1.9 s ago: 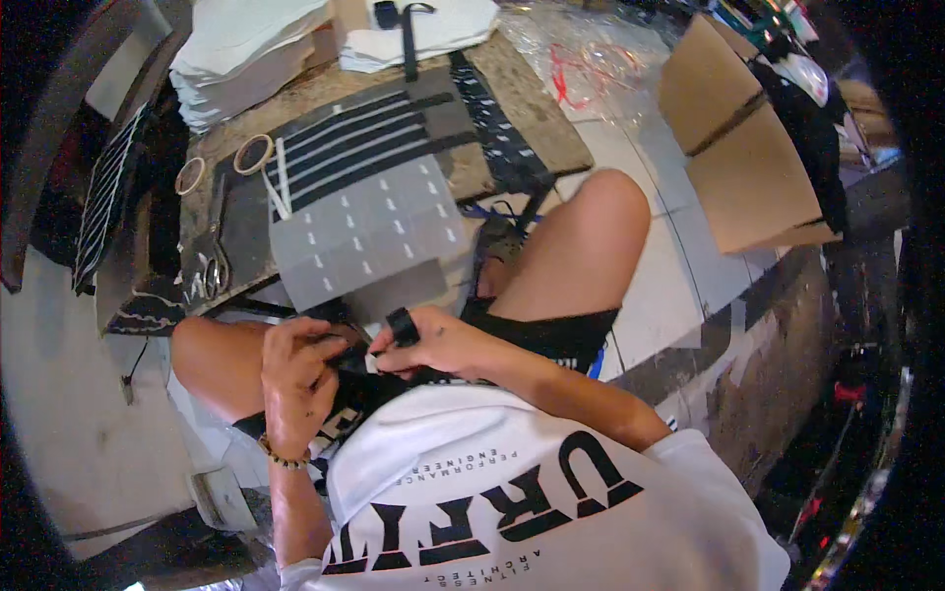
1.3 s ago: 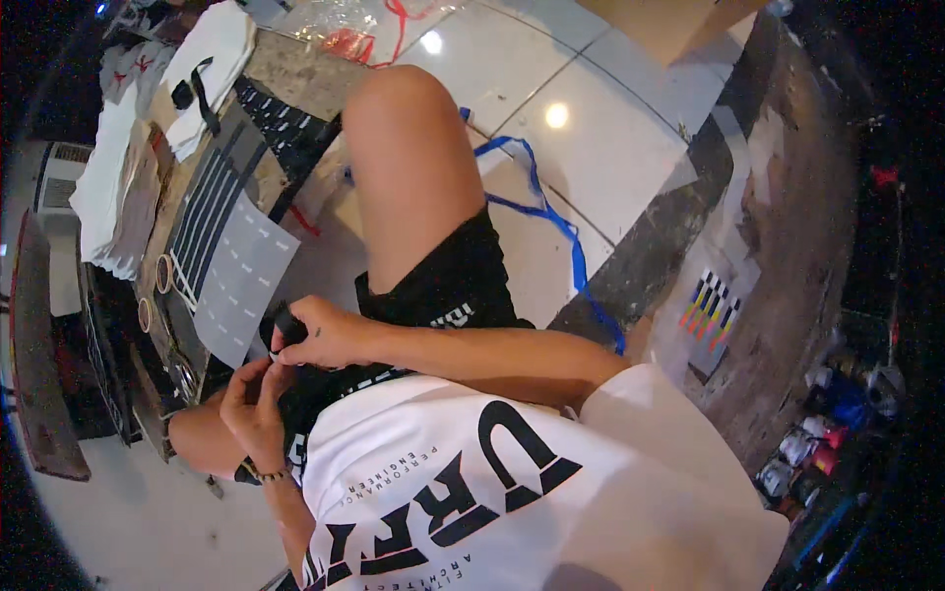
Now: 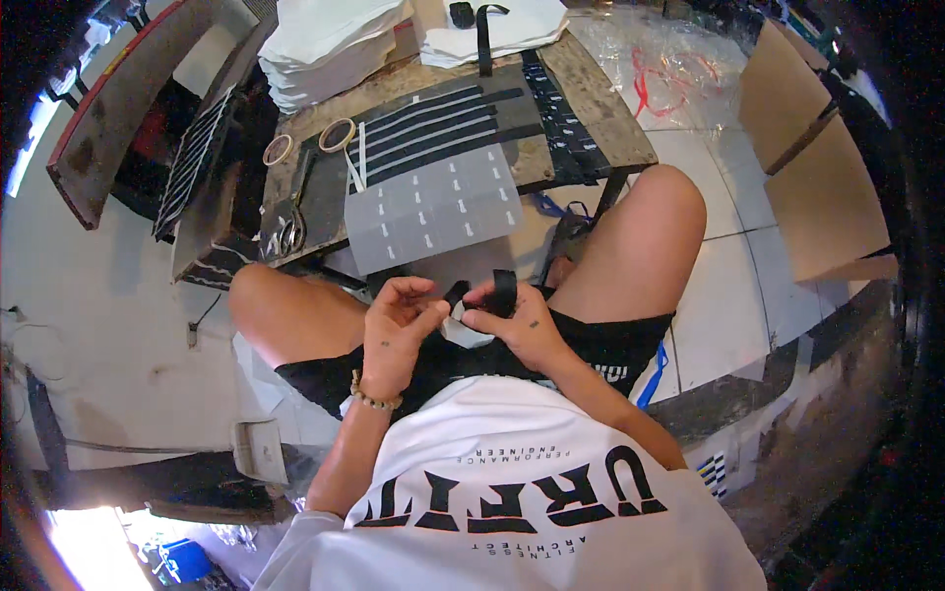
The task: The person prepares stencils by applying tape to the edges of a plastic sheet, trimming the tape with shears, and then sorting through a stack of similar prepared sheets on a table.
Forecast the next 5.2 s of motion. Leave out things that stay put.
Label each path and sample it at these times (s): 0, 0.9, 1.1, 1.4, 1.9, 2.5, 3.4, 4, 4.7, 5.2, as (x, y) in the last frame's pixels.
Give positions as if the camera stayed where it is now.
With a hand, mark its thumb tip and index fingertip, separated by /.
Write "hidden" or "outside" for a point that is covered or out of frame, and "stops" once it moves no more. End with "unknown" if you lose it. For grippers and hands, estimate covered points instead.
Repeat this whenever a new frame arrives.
black fabric strip: (496, 293) (484, 298) (481, 292) (474, 298) (473, 285) (447, 290) (404, 262) (407, 255) (441, 283) (416, 295)
small white tape scrap: (459, 310) hidden hidden hidden (441, 315) (440, 315) (401, 260) (411, 258) (420, 286) (341, 283)
left hand: (441, 305)/(429, 285) (442, 314)/(436, 306) (444, 320)/(436, 310) (446, 335)/(439, 323) (435, 329)/(426, 319) (440, 324)/(434, 306) (361, 262)/(352, 252) (400, 278)/(395, 268) (416, 299)/(416, 300) (331, 293)/(331, 293)
right hand: (464, 320)/(468, 301) (455, 321)/(461, 309) (463, 307)/(465, 307) (458, 316)/(464, 309) (453, 300)/(462, 289) (456, 307)/(465, 284) (412, 260)/(411, 269) (421, 266)/(419, 269) (429, 296)/(434, 283) (432, 302)/(437, 292)

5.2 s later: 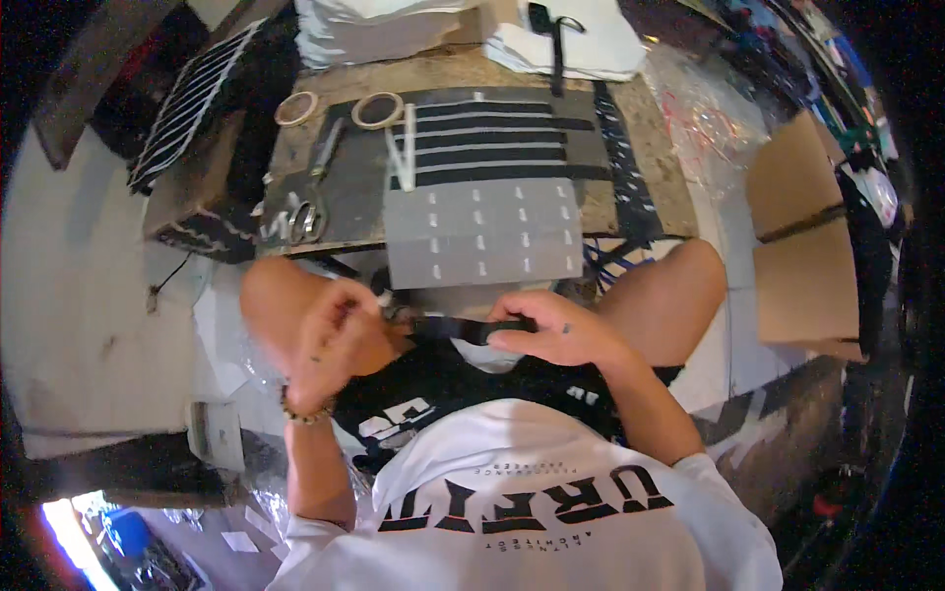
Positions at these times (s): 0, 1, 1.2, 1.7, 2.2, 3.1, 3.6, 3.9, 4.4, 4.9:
black fabric strip: (472, 329) (475, 283) (453, 269) (474, 264) (495, 217) (482, 191) (479, 191) (480, 191) (481, 191) (493, 189)
left hand: (370, 309)/(370, 309) (264, 176)/(272, 164) (374, 234)/(382, 181) (412, 290)/(411, 288) (380, 232)/(388, 215) (393, 217)/(391, 205) (384, 213)/(380, 202) (385, 212)/(378, 204) (388, 211)/(380, 206) (374, 155)/(367, 146)
right hand: (494, 343)/(493, 329) (485, 316)/(479, 289) (475, 307)/(464, 273) (543, 262)/(539, 256) (566, 213)/(564, 211) (570, 201)/(578, 191) (579, 205)/(584, 197) (583, 206)/(587, 197) (586, 206)/(590, 201) (598, 199)/(600, 190)

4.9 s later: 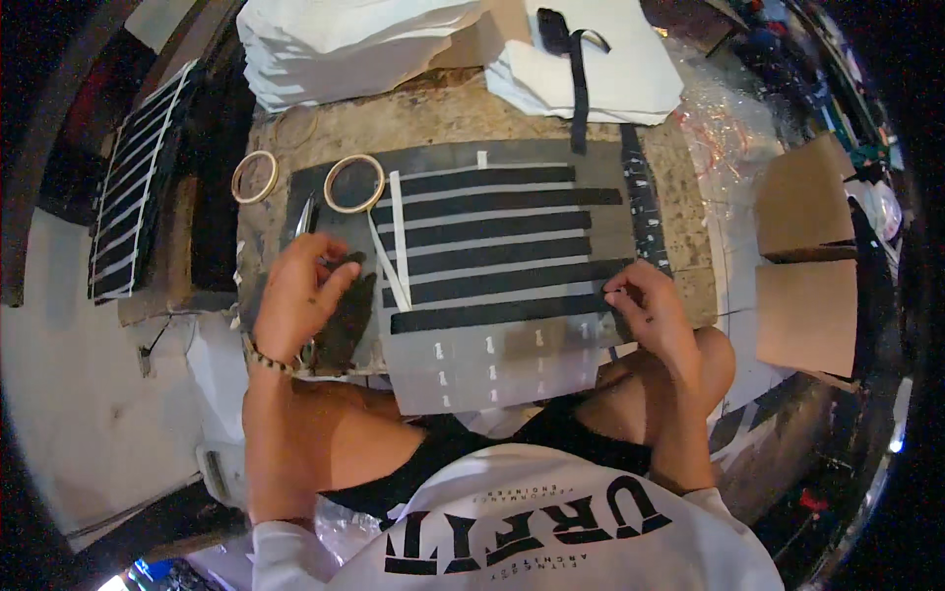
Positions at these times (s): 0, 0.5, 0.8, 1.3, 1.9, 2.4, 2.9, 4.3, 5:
black fabric strip: (499, 312) (477, 315) (477, 315) (477, 315) (477, 315) (477, 315) (477, 315) (477, 315) (517, 263)
masking tape roll with loose tail: (354, 183) (354, 185) (350, 196) (352, 197) (355, 188) (378, 163) (379, 162) (375, 151) (379, 144)
translucent printed plastic sheet with black strips: (490, 281) (490, 281) (490, 281) (492, 280) (491, 269) (506, 240) stops
left hand: (353, 265)/(342, 251) (348, 219)/(348, 208) (348, 224)/(349, 220) (355, 228)/(349, 223) (361, 209)/(356, 204) (388, 185)/(383, 182) (385, 187)/(378, 183) (382, 178)/(381, 173) (391, 215)/(395, 204)
right hand: (614, 298)/(618, 286) (417, 191)/(412, 165) (415, 194)/(414, 170) (412, 185)/(416, 168) (423, 155)/(422, 151) (427, 139)/(426, 127) (430, 134)/(427, 122) (456, 251)/(460, 240) (506, 298)/(497, 269)

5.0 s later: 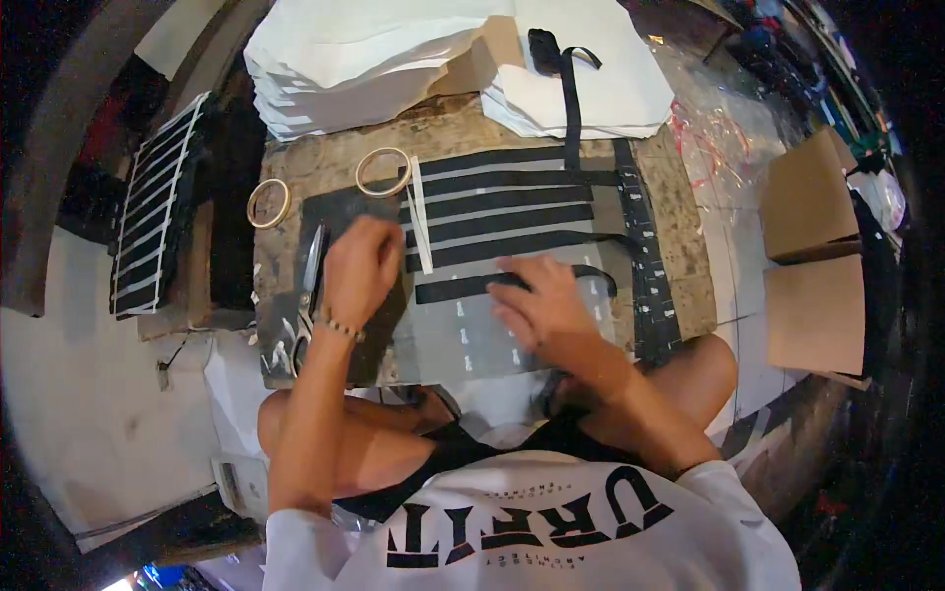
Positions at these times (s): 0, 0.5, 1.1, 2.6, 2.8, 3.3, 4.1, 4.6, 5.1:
left hand: (395, 238)/(398, 228) (406, 300)/(412, 283) (436, 297)/(425, 285) (407, 302)/(400, 296) (411, 294)/(399, 288) stops
right hand: (505, 314)/(495, 286) (542, 325)/(534, 298) (625, 251)/(622, 229) (598, 271)/(594, 259) (594, 265)/(594, 255) (604, 263)/(601, 248) (612, 261)/(611, 250) stops

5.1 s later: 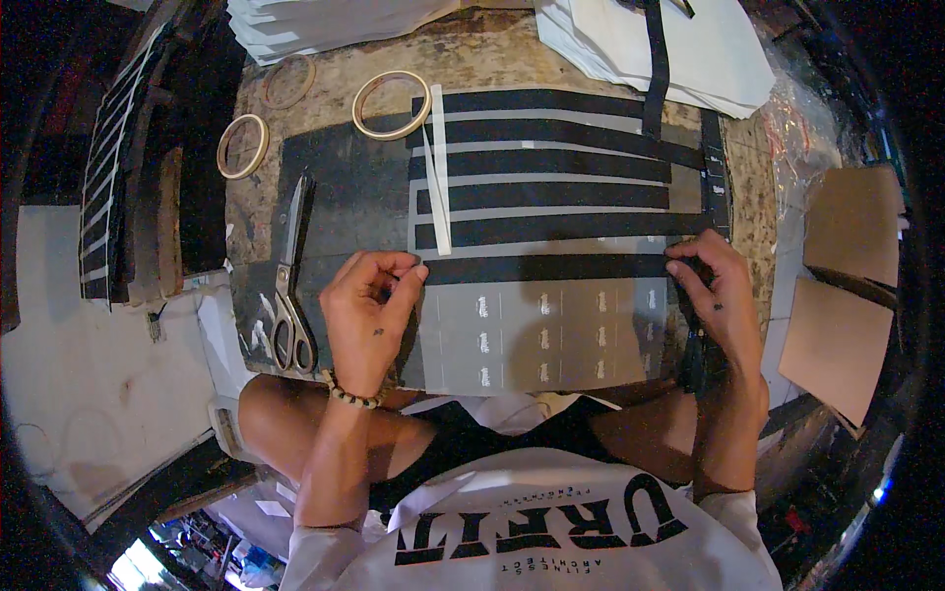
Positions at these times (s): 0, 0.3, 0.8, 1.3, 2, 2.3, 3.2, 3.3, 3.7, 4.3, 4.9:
black fabric strip: (546, 267) (546, 267) (546, 268) (556, 266) (577, 266) (574, 265) (558, 264) (556, 264) (547, 271) (557, 268) (558, 266)
right hand: (679, 267)/(680, 255) (677, 267)/(679, 255) (677, 266)/(679, 255) (666, 264)/(672, 251) (675, 257)/(679, 251) (674, 258)/(674, 253) (682, 265)/(683, 256) (683, 266)/(683, 256) (580, 286)/(569, 264) (509, 295)/(488, 270) (503, 300)/(483, 273)

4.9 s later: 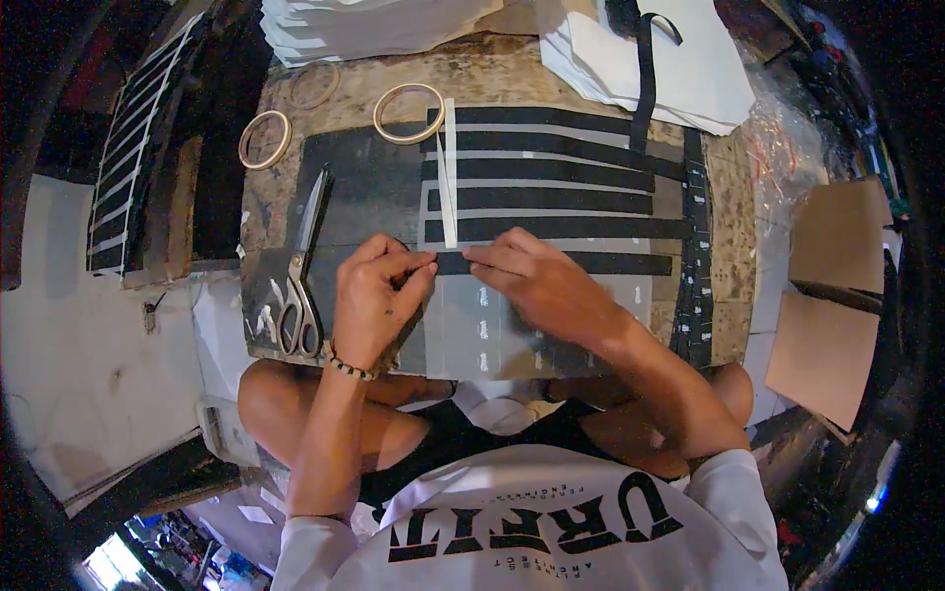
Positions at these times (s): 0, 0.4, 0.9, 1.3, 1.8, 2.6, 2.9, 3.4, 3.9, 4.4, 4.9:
masking tape roll with loose tail: (409, 114) (409, 114) (409, 114) (406, 114) (403, 137) (405, 218) (409, 227) (412, 209) (421, 197) (424, 167) (425, 155)
left hand: (429, 270)/(427, 254) (430, 271)/(426, 254) (423, 263)/(420, 250) (386, 117)/(359, 100) (352, 136)/(336, 109) (359, 209)/(346, 184) (364, 215)/(356, 189) (371, 196)/(367, 177) (383, 185)/(378, 170) (392, 156)/(386, 143) (398, 141)/(393, 128)
right hand: (501, 293)/(484, 268) (495, 292)/(472, 269) (495, 290)/(471, 269) (495, 290)/(471, 271) (504, 284)/(470, 268) (505, 288)/(476, 272) (501, 287)/(464, 273) (512, 282)/(459, 277) (493, 277)/(455, 273) (496, 286)/(465, 270) (488, 287)/(479, 272)

